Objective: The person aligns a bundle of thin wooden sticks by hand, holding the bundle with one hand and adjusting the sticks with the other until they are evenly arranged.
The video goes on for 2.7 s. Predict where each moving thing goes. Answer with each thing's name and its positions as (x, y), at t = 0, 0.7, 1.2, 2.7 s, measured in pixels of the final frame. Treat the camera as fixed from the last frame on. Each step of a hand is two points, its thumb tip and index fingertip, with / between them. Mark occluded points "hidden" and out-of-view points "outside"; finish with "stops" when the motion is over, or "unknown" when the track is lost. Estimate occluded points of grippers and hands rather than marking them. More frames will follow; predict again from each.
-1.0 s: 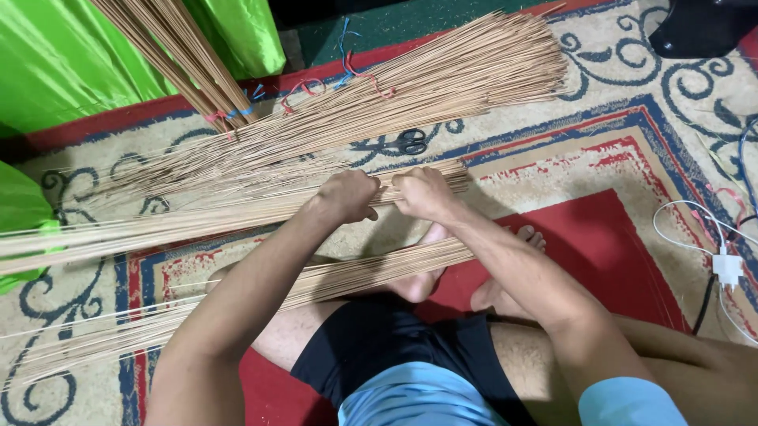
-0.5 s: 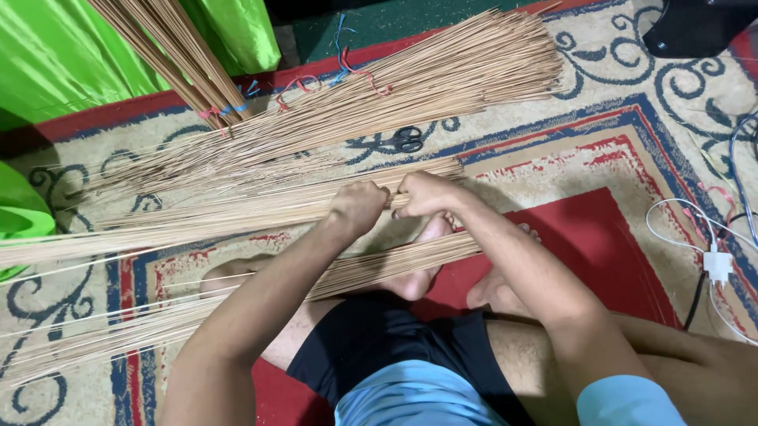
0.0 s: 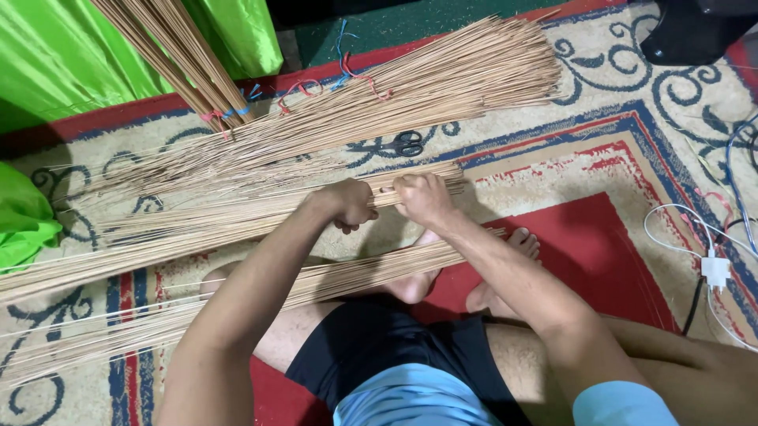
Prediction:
long bundle of thin pale wooden sticks: (225, 234) (226, 252) (225, 235) (229, 242)
right hand: (401, 202)/(400, 191) (404, 203)/(405, 196) (394, 226)/(399, 218) (393, 220)/(412, 212)

